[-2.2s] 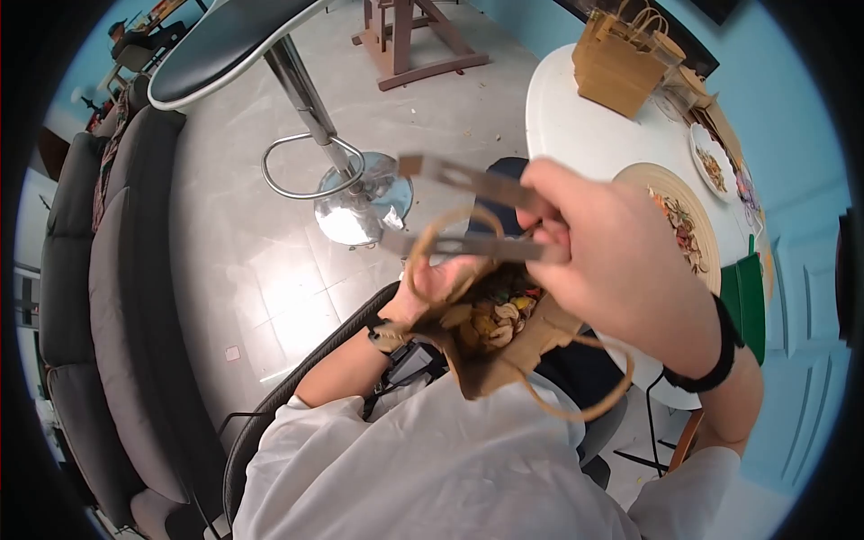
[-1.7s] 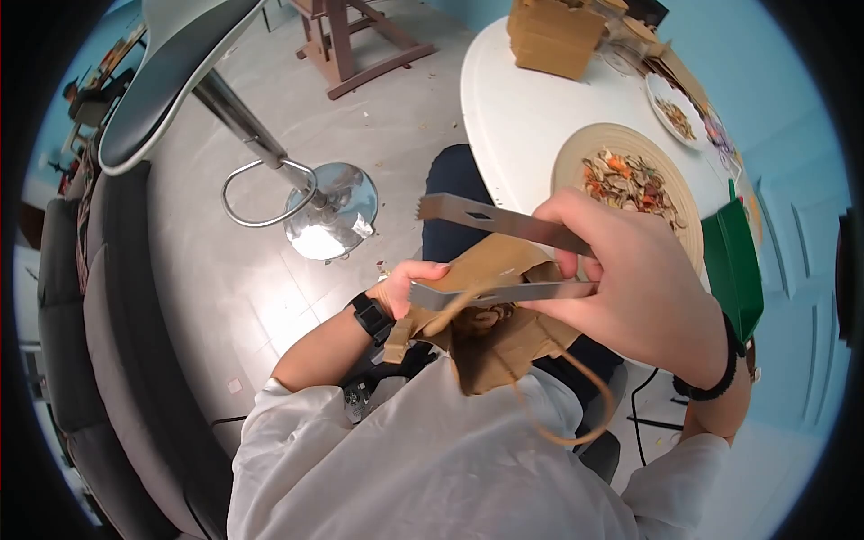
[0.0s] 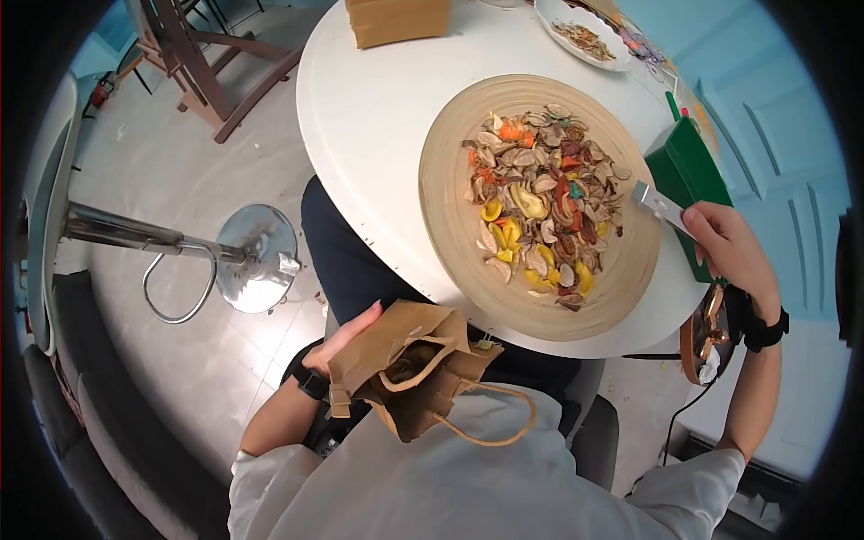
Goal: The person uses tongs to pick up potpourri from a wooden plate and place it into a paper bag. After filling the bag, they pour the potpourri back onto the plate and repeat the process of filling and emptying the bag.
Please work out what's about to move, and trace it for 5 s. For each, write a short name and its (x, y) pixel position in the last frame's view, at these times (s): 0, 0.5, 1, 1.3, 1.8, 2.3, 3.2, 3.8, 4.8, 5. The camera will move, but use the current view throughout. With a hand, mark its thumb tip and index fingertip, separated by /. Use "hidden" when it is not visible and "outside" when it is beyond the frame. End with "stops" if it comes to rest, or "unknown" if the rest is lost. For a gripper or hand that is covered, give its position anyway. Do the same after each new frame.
metal tongs: (668, 211) (613, 205) (633, 195) (633, 256) (591, 305) (614, 305) (623, 295) (613, 298) (596, 333) (600, 265)
brown paper bag with handles: (409, 367) (418, 365) (428, 362) (434, 360) (431, 363) (427, 372) stops
right hand: (684, 210)/(690, 241) (628, 204)/(648, 240) (648, 201)/(663, 235) (649, 259)/(655, 275) (605, 346)/(625, 288) (620, 324)/(641, 287) (634, 320)/(653, 296) (623, 323)/(647, 293) (614, 362)/(629, 310) (610, 313)/(634, 274)

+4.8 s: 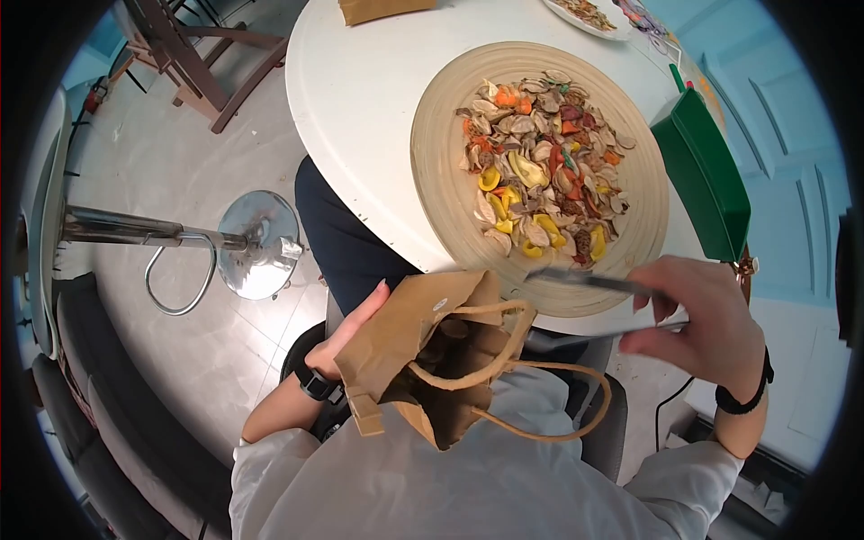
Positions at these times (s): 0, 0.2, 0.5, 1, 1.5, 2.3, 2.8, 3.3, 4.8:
metal tongs: (603, 308) (606, 236) (596, 238) (603, 235) (636, 248) (561, 222) (572, 231) (595, 241) (618, 262)
brown paper bag with handles: (429, 355) (433, 356) (428, 356) (392, 357) (436, 355) stops
left hand: (386, 279)/(436, 289) (387, 280)/(436, 289) (386, 280)/(435, 287) (362, 282)/(407, 288) (380, 283)/(433, 292) stops
right hand: (623, 340)/(639, 284) (618, 287)/(643, 245) (606, 271)/(632, 240) (618, 256)/(641, 244) (648, 277)/(662, 260) (581, 257)/(609, 226) (588, 267)/(619, 233) (609, 273)/(639, 241) (635, 281)/(641, 279)

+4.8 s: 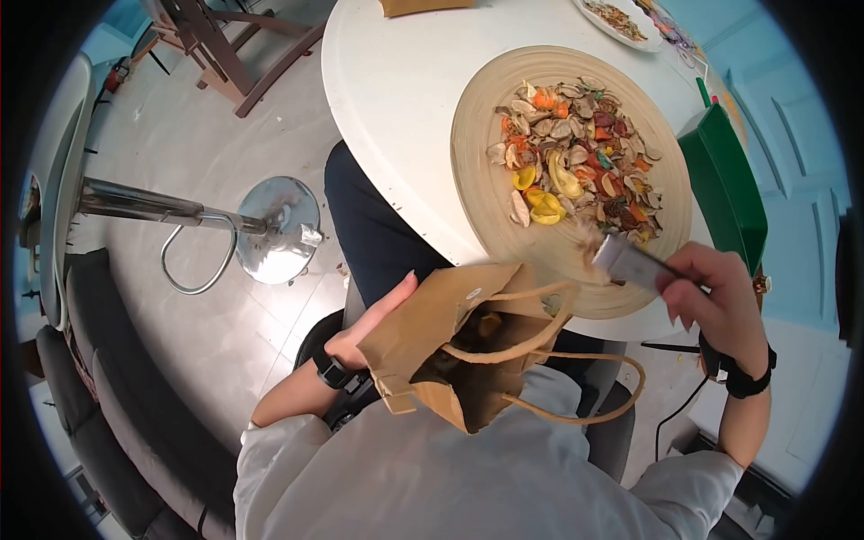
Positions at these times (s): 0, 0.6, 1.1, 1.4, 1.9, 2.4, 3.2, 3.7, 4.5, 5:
metal tongs: (644, 267) (656, 254) (703, 227) (648, 209) (641, 211) (654, 247) (658, 194) (640, 195) (682, 27) (682, 68)
long red-orange potpourri piece: hidden hidden hidden (592, 161) (595, 167) (608, 210) (477, 336) (470, 339) hidden hidden
right hand: (659, 286)/(664, 286) (669, 280)/(676, 258) (713, 215)/(723, 261) (663, 206)/(678, 248) (658, 212)/(678, 250) (672, 249)/(679, 275) (673, 220)/(693, 205) (657, 212)/(680, 211) (688, 37)/(704, 69) (698, 86)/(709, 98)

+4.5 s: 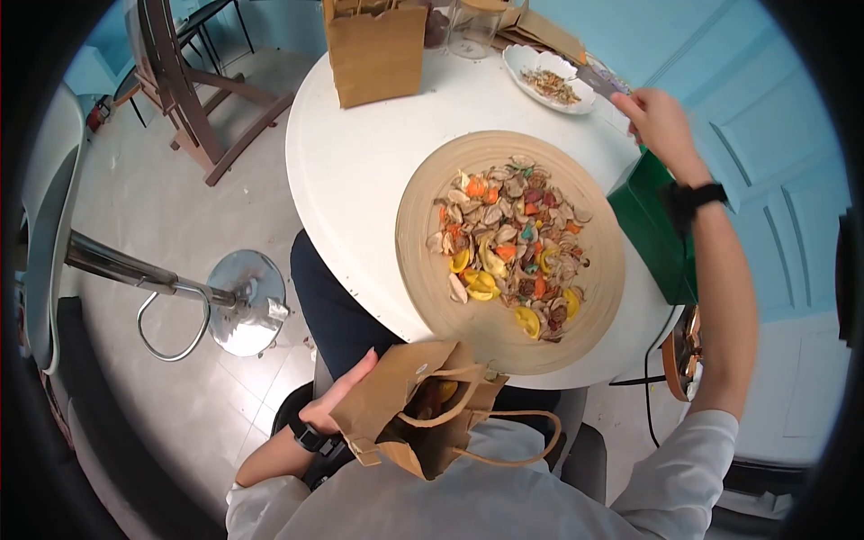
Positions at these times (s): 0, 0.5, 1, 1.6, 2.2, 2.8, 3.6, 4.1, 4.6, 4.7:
metal tongs: (607, 86) (602, 133) (564, 281) (614, 280) (551, 277) (573, 273) (633, 263) (558, 255) (572, 252) (580, 251)
right hand: (612, 96)/(630, 123) (616, 148)/(630, 154) (581, 309)/(592, 272) (629, 272)/(646, 298) (561, 276)/(587, 299) (593, 270)/(610, 295) (641, 255)/(659, 288) (568, 249)/(596, 280) (585, 248)/(606, 279) (593, 249)/(612, 279)

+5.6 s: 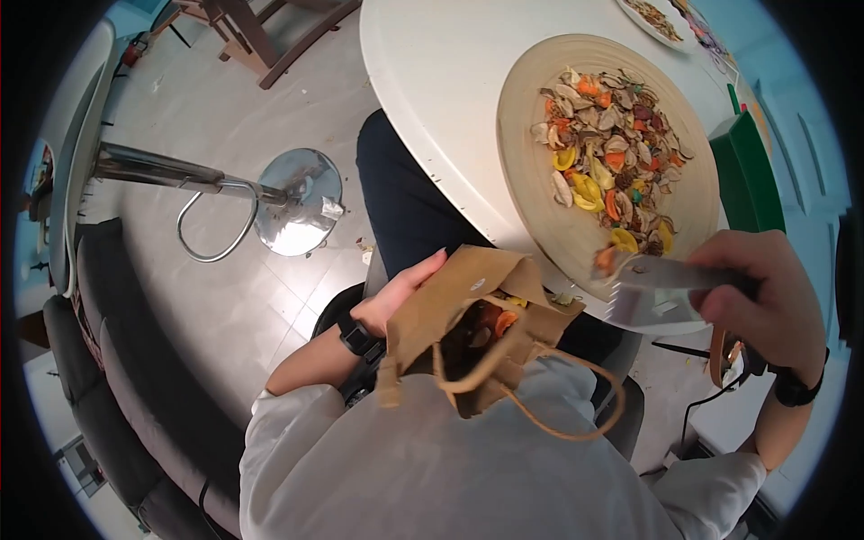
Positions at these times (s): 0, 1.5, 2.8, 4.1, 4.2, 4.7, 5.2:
metal tongs: (668, 288) (704, 322) hidden (829, 262) (831, 275) (770, 304) (819, 219)
brown paper bag with handles: (473, 327) (460, 317) (813, 210) (784, 245) stops
left hand: (439, 249)/(486, 267) (442, 257)/(493, 279) (505, 281)/(557, 346) (460, 275)/(532, 321) (422, 270)/(518, 291) outside outside
right hand: (689, 317)/(694, 300) (686, 375)/(723, 286) (839, 227)/(837, 231) (810, 266)/(813, 276) (814, 271)/(815, 279) (747, 312)/(766, 299) (780, 234)/(795, 218)

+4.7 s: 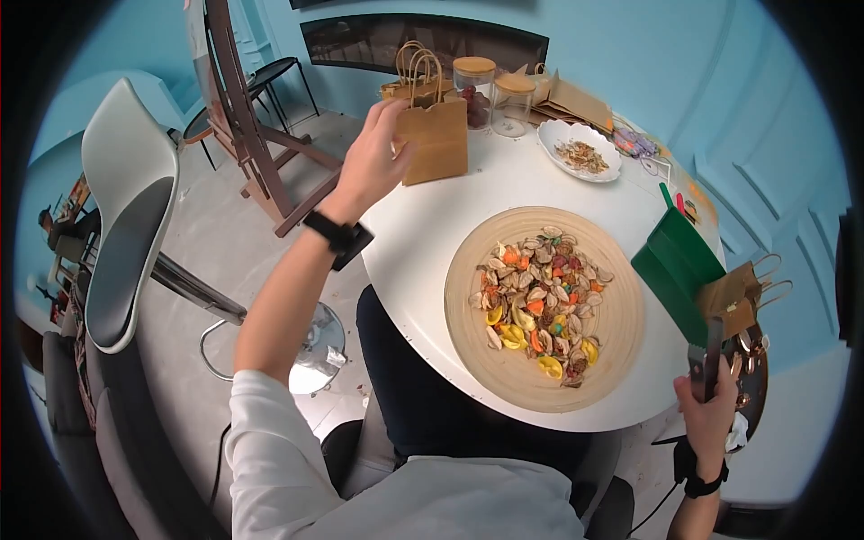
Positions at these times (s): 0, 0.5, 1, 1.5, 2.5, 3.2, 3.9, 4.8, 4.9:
metal tongs: (706, 362) (704, 274) (436, 181) (448, 197) (486, 242) (526, 366) (496, 393) (526, 371) (532, 367)
brown paper bag with handles: (432, 139) (417, 132) (402, 267) (420, 322) (409, 372) (416, 399) (422, 406) (429, 389) (430, 390)
left hand: (413, 144)/(408, 110) (396, 151)/(395, 138) (363, 309)/(369, 288) (307, 399)/(286, 354) (310, 384)/(374, 318) (311, 366)/(390, 335) (335, 372)/(396, 358) (329, 369)/(387, 359) (332, 369)/(387, 360)
right hand: (684, 379)/(701, 360) (662, 311)/(679, 289) (441, 237)/(485, 216) (474, 257)/(484, 239) (490, 321)/(499, 276) (548, 394)/(542, 366) (527, 384)/(507, 357) (560, 384)/(540, 351) (567, 388)/(549, 347)

